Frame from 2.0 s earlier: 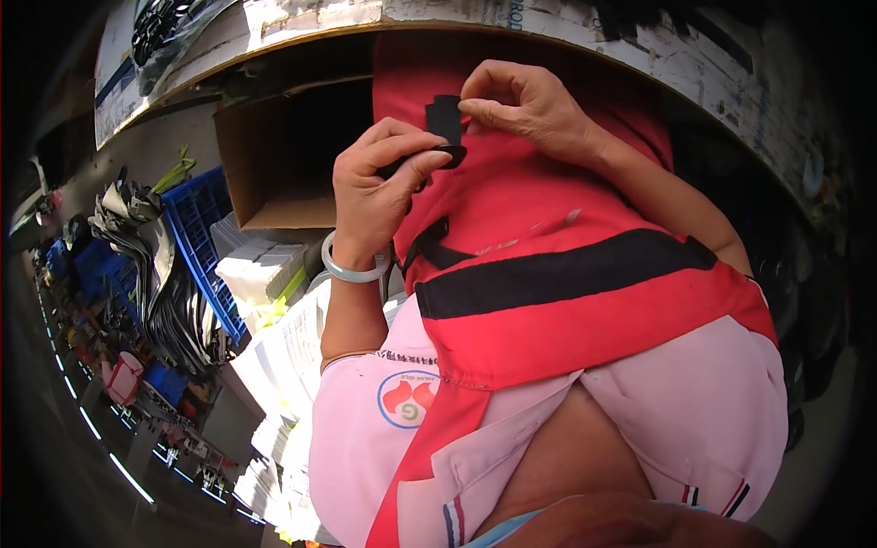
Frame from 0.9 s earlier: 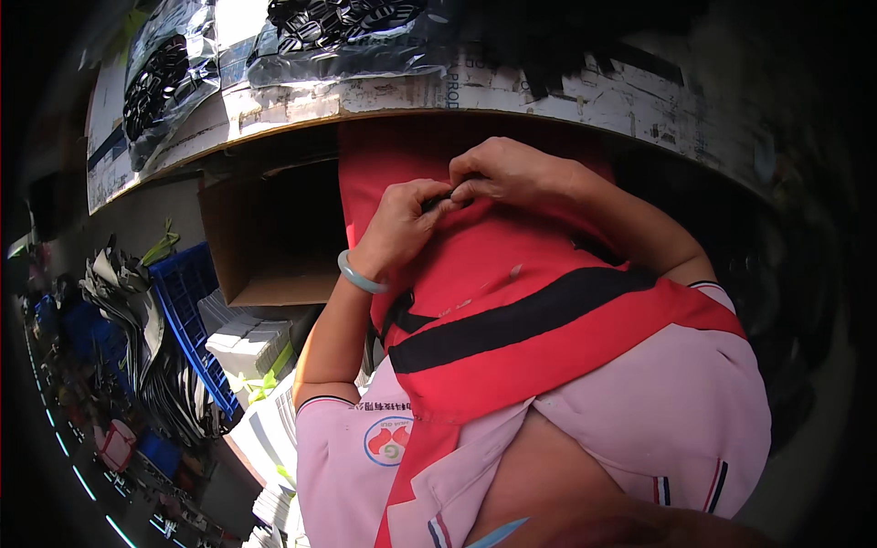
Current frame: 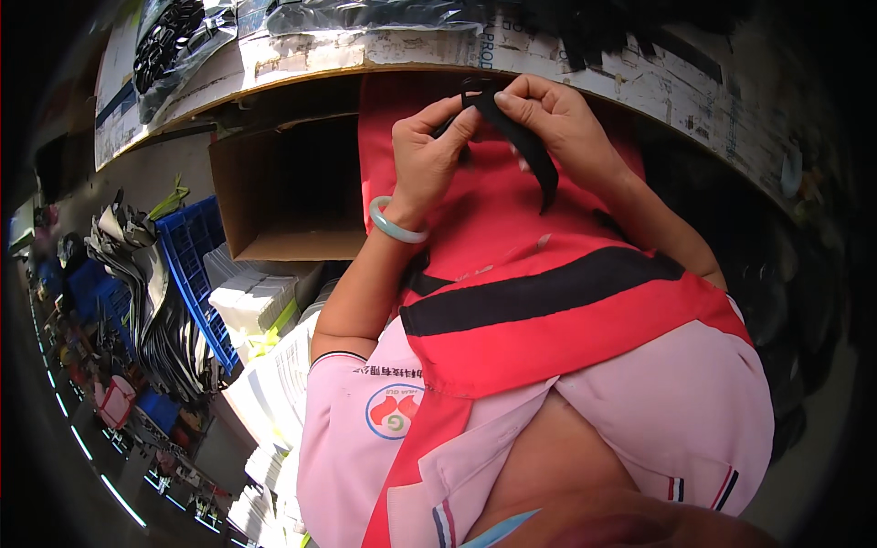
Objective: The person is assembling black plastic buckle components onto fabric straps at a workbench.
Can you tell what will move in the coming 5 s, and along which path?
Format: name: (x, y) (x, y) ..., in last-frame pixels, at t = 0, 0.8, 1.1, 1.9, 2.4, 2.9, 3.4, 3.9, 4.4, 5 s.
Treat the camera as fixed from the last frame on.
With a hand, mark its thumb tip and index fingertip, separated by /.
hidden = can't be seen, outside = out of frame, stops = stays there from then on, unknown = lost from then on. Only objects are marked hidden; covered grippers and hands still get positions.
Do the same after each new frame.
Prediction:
black fabric strap: (528, 144) (512, 142) (485, 99) (474, 140) (363, 147) hidden hidden hidden hidden hidden
black plastic buckle: (473, 100) (468, 100) (458, 92) (472, 138) (368, 181) hidden hidden hidden hidden hidden
black plastic buckle: hidden hidden hidden hidden hidden hidden (464, 140) (448, 103) (466, 109) (455, 117)
handful of black buckles: (444, 130) (434, 148) (439, 140) (429, 162) (322, 193) (400, 161) (423, 158) (446, 155) (433, 137) (431, 160)
left hand: (474, 111)/(481, 102) (456, 114)/(464, 112) (454, 98)/(455, 94) (470, 152)/(476, 140) (349, 180)/(349, 170) (392, 132)/(409, 126) (489, 149)/(488, 121) (451, 115)/(455, 107) (464, 123)/(456, 117) (444, 119)/(454, 115)
right hand: (503, 97)/(499, 110) (483, 104)/(473, 105) (501, 101)/(494, 90) (486, 111)/(481, 112) (471, 134)/(468, 115) outside (471, 138)/(461, 123) (472, 110)/(469, 116) (477, 105)/(476, 121) (473, 115)/(463, 112)

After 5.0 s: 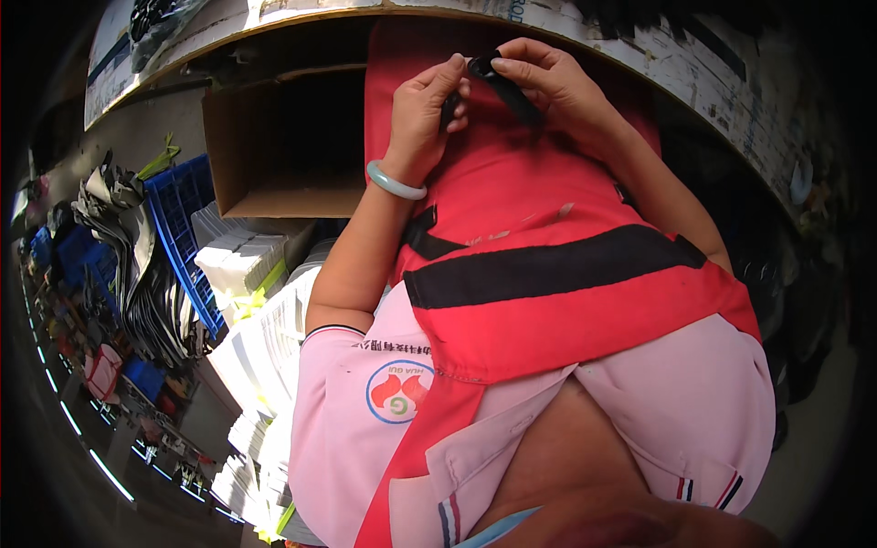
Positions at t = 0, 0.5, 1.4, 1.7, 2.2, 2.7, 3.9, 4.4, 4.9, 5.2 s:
black fabric strap: (514, 97) (505, 85) (508, 95) (511, 119) (492, 96) (497, 100) hidden hidden hidden hidden
black plastic buckle: (480, 67) (484, 56) (510, 125) (514, 137) (491, 137) (498, 140) hidden hidden hidden hidden
black fabric strap: hidden hidden hidden hidden hidden hidden (591, 16) (575, 75) (552, 123) (543, 110)
black plastic buckle: hidden hidden hidden hidden hidden hidden hidden (484, 88) (495, 97) (482, 67)
handful of black buckles: (448, 110) (448, 84) hidden hidden hidden hidden (279, 193) (502, 114) (473, 144) (466, 113)
left hand: (468, 67)/(477, 66) (480, 64)/(479, 55) (490, 127)/(503, 116) (492, 135)/(504, 124) (468, 138)/(483, 127) (474, 139)/(489, 131) (276, 153)/(279, 141) (515, 90)/(510, 53) (495, 100)/(512, 106) (471, 69)/(498, 78)
right hand: (500, 66)/(488, 64) (511, 76)/(512, 63) (519, 70)/(508, 80) (522, 94)/(503, 111) (519, 75)/(516, 82) (512, 70)/(508, 77) (601, 20)/(592, 5) (557, 46)/(546, 32) (513, 101)/(509, 93) (514, 71)/(509, 86)

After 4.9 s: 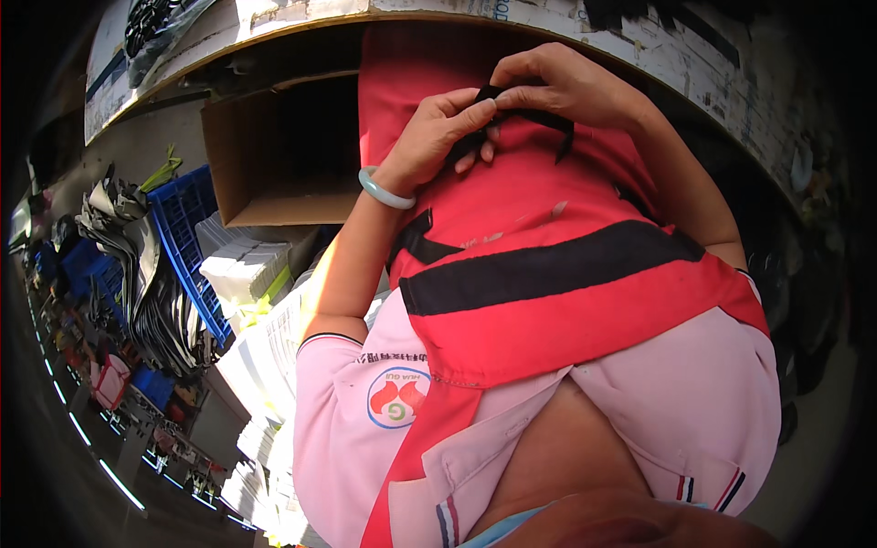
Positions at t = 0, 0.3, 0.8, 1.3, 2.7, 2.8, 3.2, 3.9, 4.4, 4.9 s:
black fabric strap: (545, 119) (535, 107) (548, 102) (548, 103) (486, 117) (492, 124) (494, 118) hidden hidden hidden
black plastic buckle: (486, 96) (472, 66) (479, 64) (482, 72) (490, 91) (495, 100) (491, 110) hidden hidden hidden
black fabric strap: hidden hidden hidden hidden hidden hidden hidden hidden (600, 0) (617, 12)
handful of black buckles: (467, 144) (458, 114) (445, 101) (440, 92) hidden hidden hidden (286, 183) (459, 122) hidden
left hand: (486, 99)/(505, 104) (461, 69)/(490, 76) (479, 83)/(481, 65) (464, 79)/(474, 64) (476, 96)/(482, 84) (482, 105)/(488, 93) (474, 113)/(484, 104) (280, 151)/(267, 128) (472, 89)/(468, 64) (479, 82)/(495, 90)
right hand: (505, 99)/(502, 91) (503, 69)/(500, 84) (515, 60)/(496, 73) (504, 64)/(488, 68) (506, 83)/(501, 95) (506, 89)/(504, 99) (509, 80)/(505, 84) (494, 95)/(488, 87) (609, 1)/outside outside

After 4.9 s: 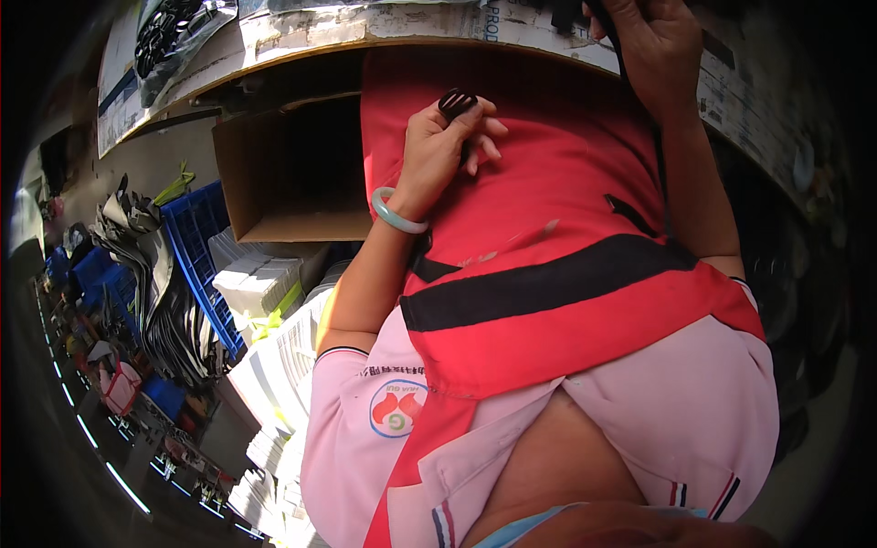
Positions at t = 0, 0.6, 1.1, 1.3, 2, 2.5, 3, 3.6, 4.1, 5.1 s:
black fabric strap: (606, 27) (536, 130) (525, 131) (503, 82) (485, 105) (498, 107) (424, 138) hidden hidden hidden
black plastic buckle: (456, 103) (478, 87) (481, 87) (474, 76) (477, 92) (497, 118) (408, 170) hidden hidden hidden
black fabric strap: hidden hidden hidden hidden hidden hidden hidden hidden (529, 123) (480, 112)
black plastic buckle: hidden hidden hidden hidden hidden hidden hidden (428, 104) (463, 99) (446, 129)
left hand: (478, 103)/(493, 110) (485, 98)/(499, 107) (468, 90)/(488, 89) (474, 84)/(484, 79) (477, 103)/(477, 88) (486, 127)/(492, 114) (390, 164)/(388, 145) (433, 114)/(438, 84) (475, 116)/(487, 111) (445, 134)/(456, 130)
right hand: outside (504, 91)/(500, 103) (499, 96)/(495, 89) (514, 93)/(515, 92) (502, 110)/(509, 116) (509, 88)/(504, 91) (509, 99)/(508, 87) outside (498, 66)/(490, 67) (500, 109)/(497, 109)

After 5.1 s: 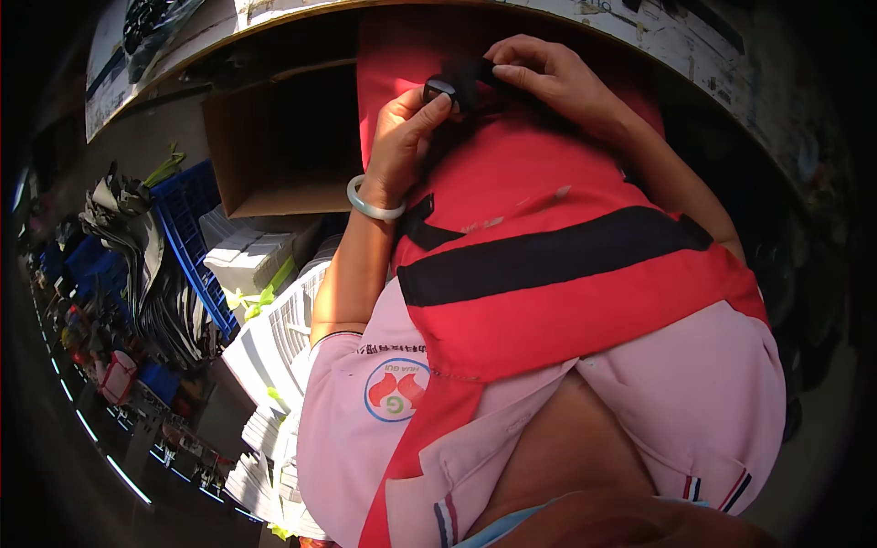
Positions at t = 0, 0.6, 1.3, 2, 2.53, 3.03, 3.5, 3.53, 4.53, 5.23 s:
black fabric strap: (476, 75) (393, 80) (462, 51) (501, 67) (503, 90) (495, 86) (478, 62) (475, 57) (479, 60) (484, 59)
black plastic buckle: (440, 93) (357, 83) (438, 64) (457, 52) (455, 40) (468, 39) (459, 39) (461, 40) (473, 42) (485, 83)
black fabric strap: (459, 134) (433, 113) (504, 8) (504, 31) (509, 22) (516, 13) (518, 16) (515, 21) (522, 11) (532, 19)
left hand: (439, 98)/(450, 94) (364, 81)/(377, 81) (459, 77)/(459, 69) (464, 60)/(462, 57) (458, 54)/(454, 35) (465, 60)/(462, 44) (452, 55)/(458, 47) (449, 51)/(460, 45) (460, 57)/(462, 39) (471, 92)/(478, 75)
right hand: (497, 72)/(493, 73) (446, 112)/(442, 105) (486, 10)/(477, 33) (474, 48)/(468, 43) (480, 42)/(489, 58) (490, 36)/(492, 60) (481, 42)/(477, 41) (480, 43)/(476, 40) (494, 24)/(493, 40) (488, 41)/(486, 40)

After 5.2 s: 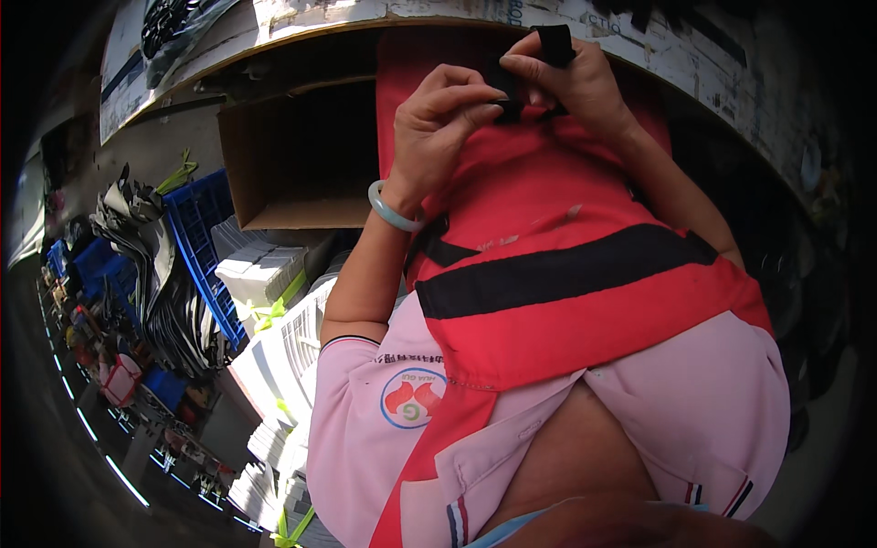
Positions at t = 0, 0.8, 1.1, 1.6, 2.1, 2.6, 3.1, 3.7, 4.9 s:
black fabric strap: (555, 47) (520, 75) (554, 96) (576, 53) (563, 24) outside (562, 62) (560, 82) (542, 56)
black plastic buckle: hidden hidden hidden hidden hidden outside (531, 31) (528, 46) (512, 42)
handful of black buckles: hidden hidden hidden outside outside (499, 25) (496, 94) (493, 71) (491, 85)
left hand: (491, 114)/(499, 97) (454, 77)/(457, 70) (496, 52)/(499, 48) outside outside outside (505, 49)/(523, 45) (523, 60)/(520, 51) (505, 53)/(506, 49)
right hand: (509, 64)/(507, 63) (498, 70)/(494, 89) (522, 62)/(516, 55) (550, 19)/(554, 36) (545, 20)/(542, 30) outside/(544, 7) (556, 28)/(563, 51) (548, 45)/(548, 57) (549, 37)/(544, 38)

